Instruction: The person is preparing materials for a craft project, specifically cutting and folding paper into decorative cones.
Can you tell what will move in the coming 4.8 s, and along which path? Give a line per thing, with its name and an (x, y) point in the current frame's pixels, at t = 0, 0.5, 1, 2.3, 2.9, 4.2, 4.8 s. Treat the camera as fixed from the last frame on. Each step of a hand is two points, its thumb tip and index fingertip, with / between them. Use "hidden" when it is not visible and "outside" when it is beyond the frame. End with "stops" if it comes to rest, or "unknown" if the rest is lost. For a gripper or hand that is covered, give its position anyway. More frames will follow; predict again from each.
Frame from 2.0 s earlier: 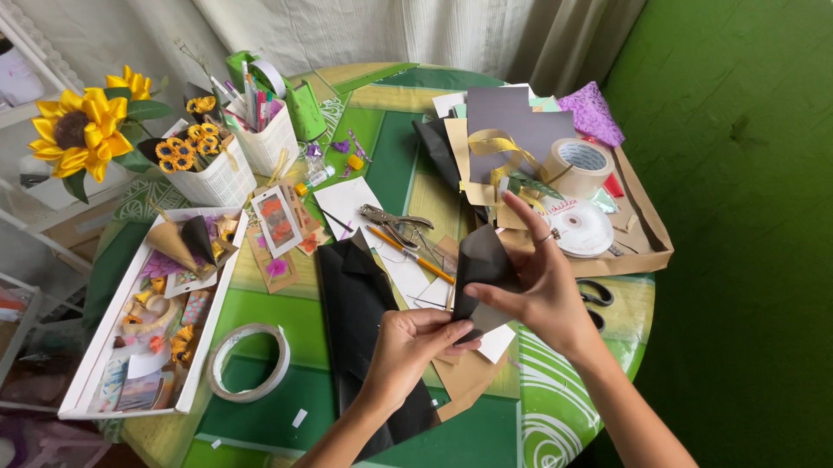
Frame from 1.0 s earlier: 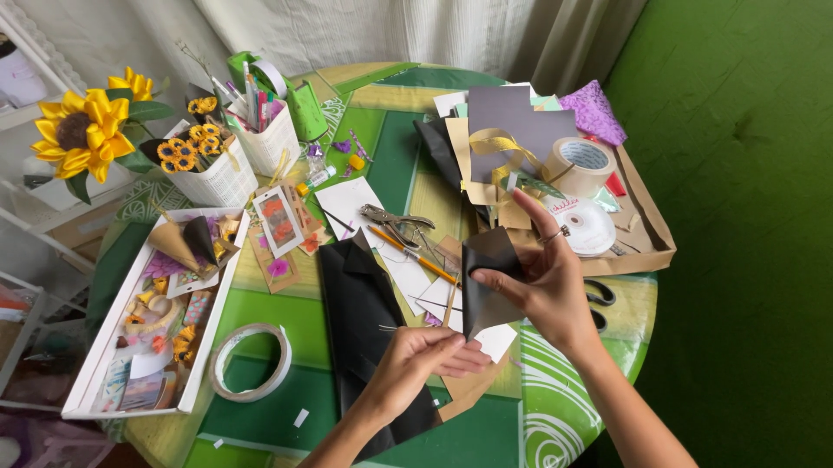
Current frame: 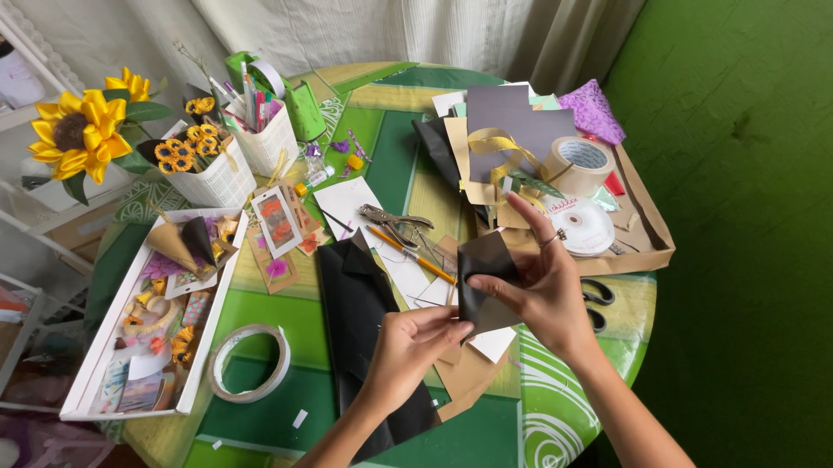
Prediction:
small black paper sheet: (485, 281) (479, 274) (479, 285) (466, 309) (468, 311) (456, 297) (448, 293)
small white piece of double-sided tape: (506, 185) (522, 184) (524, 209) (450, 314) (448, 317) (429, 294) (421, 299)
left hand: (468, 330)/(473, 309) (463, 315)/(468, 295) (470, 333)/(448, 311) (456, 322)/(450, 329) (457, 325)/(446, 334) (438, 308)/(438, 310) (431, 307)/(392, 342)
right hand: (473, 285)/(508, 197) (489, 274)/(522, 194) (478, 296)/(521, 221) (455, 318)/(462, 315) (453, 317)/(461, 317) (503, 287)/(494, 244) (461, 333)/(455, 341)

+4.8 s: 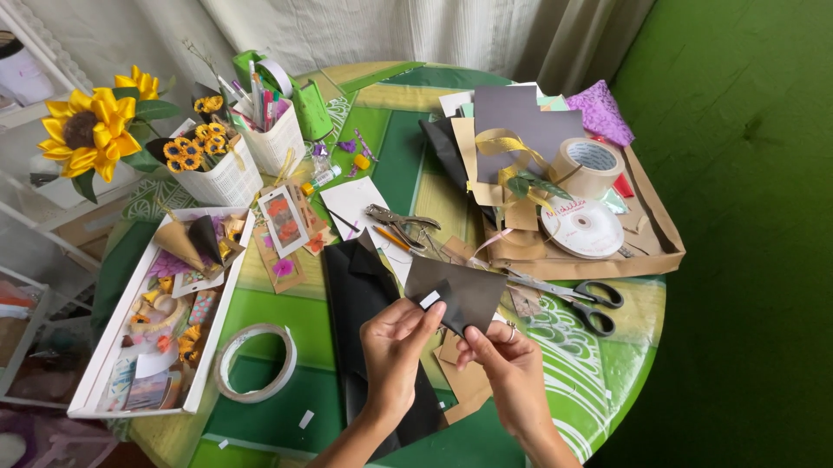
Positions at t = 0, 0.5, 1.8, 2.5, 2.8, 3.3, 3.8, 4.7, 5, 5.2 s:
small black paper sheet: (457, 294) (457, 303) (461, 319) (480, 289) (480, 290) (472, 302) (472, 328) (435, 225) (419, 203) (413, 190)
small white piece of double-sided tape: (429, 299) hidden (457, 307) (481, 291) (491, 285) (496, 315) (504, 329) (429, 214) (428, 162) (420, 160)
left hand: (440, 307)/(400, 342) (433, 302)/(402, 335) (462, 326)/(447, 345) (456, 326)/(477, 312) (453, 327)/(452, 310) (449, 320)/(452, 312) (446, 318)/(451, 313) (424, 222)/(429, 217) (422, 176)/(428, 175) (418, 167)/(427, 170)
right hand: (469, 334)/(463, 341) (466, 339)/(467, 360) (478, 347)/(476, 338) (493, 294)/(503, 283) (497, 306)/(509, 286) (483, 330)/(502, 307) (505, 346)/(502, 332) (450, 215)/(437, 176) (443, 163)/(440, 157) (424, 177)/(418, 157)

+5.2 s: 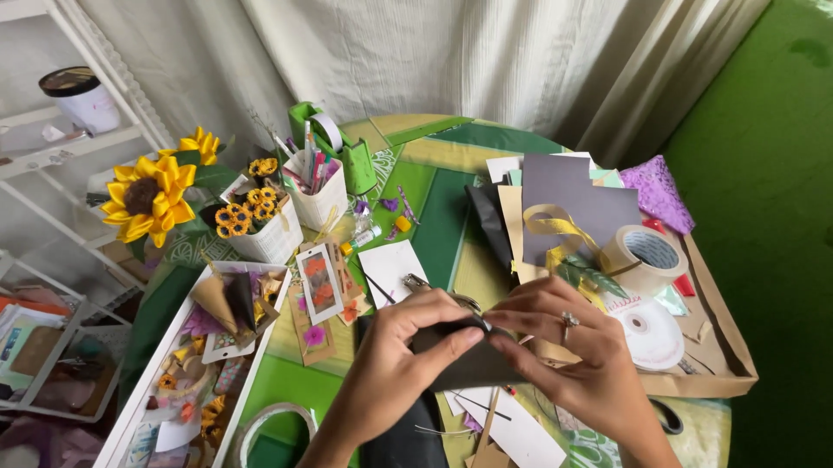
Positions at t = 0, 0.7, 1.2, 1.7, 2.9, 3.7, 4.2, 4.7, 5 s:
small black paper sheet: (474, 360) (470, 366) (465, 370) (465, 374) (476, 291) (472, 253) (460, 258) (439, 241) (445, 266)
left hand: (481, 331)/(489, 330) (474, 325)/(474, 332) (466, 323)/(467, 332) (471, 326)/(477, 330) (431, 300)/(433, 293) (410, 278)/(425, 255) (442, 304)/(447, 268) (462, 305)/(448, 262) (450, 289)/(456, 281)
right hand: (488, 348)/(483, 324) (485, 326)/(487, 320) (477, 329)/(485, 319) (492, 319)/(488, 329) (498, 269)/(511, 277) (544, 289)/(536, 277) (515, 292)/(515, 289) (480, 302)/(483, 301) (504, 292)/(500, 279)

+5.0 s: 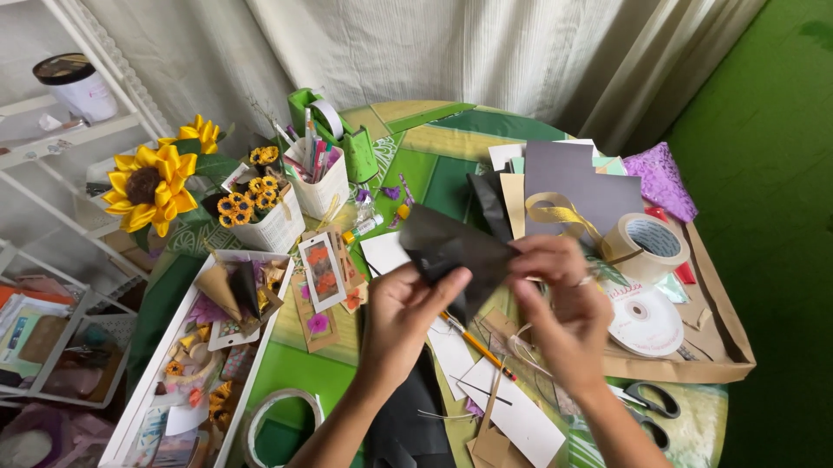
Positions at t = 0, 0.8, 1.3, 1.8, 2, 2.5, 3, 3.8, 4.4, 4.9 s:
small black paper sheet: (458, 256) (518, 282) (536, 295) (554, 278) (556, 278) (564, 275) (534, 291) (533, 279) (554, 276) (556, 273)
left hand: (463, 278)/(469, 271) (504, 316)/(507, 282) (518, 326)/(521, 329) (517, 333)/(526, 321) (516, 335)/(527, 325) (518, 328)/(528, 343) (516, 319)/(524, 307) (510, 307)/(516, 301) (523, 328)/(533, 308) (530, 342)/(529, 315)
right hand: (516, 281)/(512, 269) (529, 287)/(526, 279) (536, 274)/(534, 267) (565, 255)/(566, 250) (566, 256)/(567, 245) (576, 252)/(580, 246) (535, 272)/(534, 271) (546, 276)/(562, 216) (560, 262)/(589, 218) (563, 259)/(592, 214)

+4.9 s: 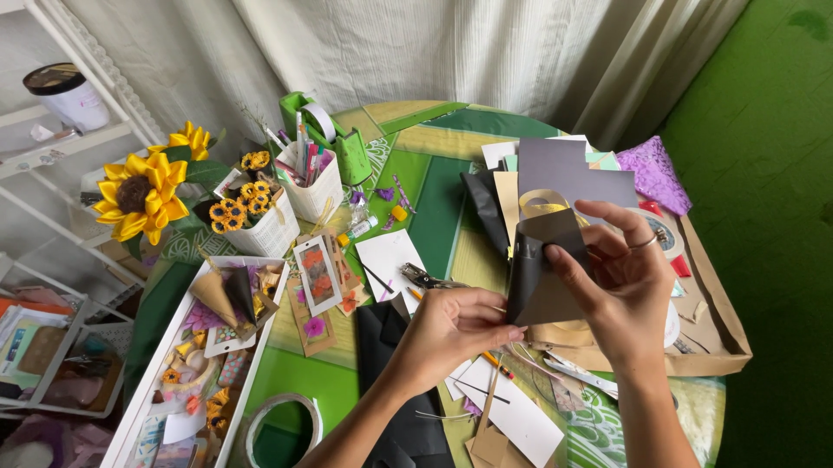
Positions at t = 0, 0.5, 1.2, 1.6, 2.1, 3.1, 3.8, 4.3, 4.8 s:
small black paper sheet: (545, 270) (525, 280) (511, 292) (504, 287) (512, 294) (500, 279) (502, 275) (437, 241) (436, 241)
left hand: (521, 340)/(520, 313) (514, 317)/(516, 305) (502, 307)/(506, 304) (485, 300)/(489, 294) (497, 308)/(503, 299) (503, 310)/(506, 311) (506, 305)/(512, 302) (425, 258)/(432, 260) (427, 261)/(432, 260)
right hand: (552, 256)/(579, 211) (525, 277)/(547, 227) (511, 285)/(529, 237) (568, 295)/(547, 275) (586, 296)/(529, 320) (515, 300)/(512, 296) (512, 297)/(514, 298) (468, 307)/(459, 316) (438, 309)/(442, 322)

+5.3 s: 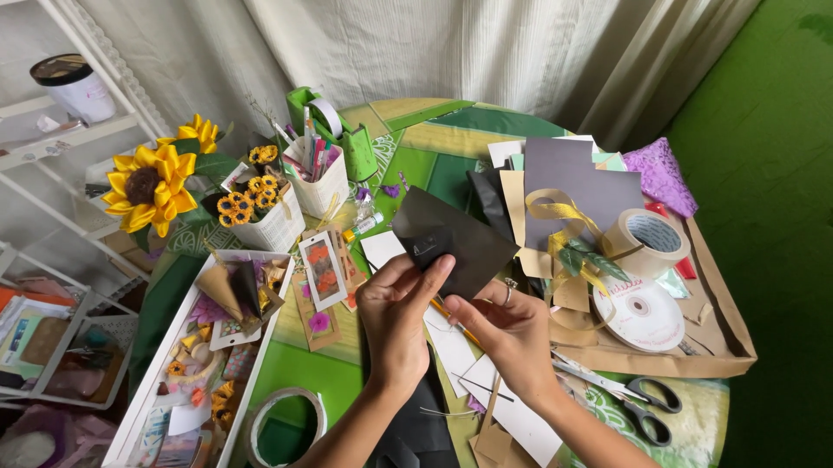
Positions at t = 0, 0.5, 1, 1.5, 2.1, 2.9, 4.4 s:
small black paper sheet: (454, 244) (509, 277) (548, 267) (550, 266) (556, 264) (527, 277) (512, 279)
left hand: (446, 262)/(445, 255) (501, 298)/(500, 277) (517, 320)/(517, 295) (520, 323)/(522, 303) (525, 335)/(514, 319) (511, 313)/(515, 289) (516, 312)/(513, 295)
right hand: (448, 302)/(456, 324) (532, 279)/(532, 267) (567, 259)/(569, 245) (569, 254)/(573, 242) (575, 252)/(580, 245) (538, 275)/(537, 274) (518, 267)/(527, 285)

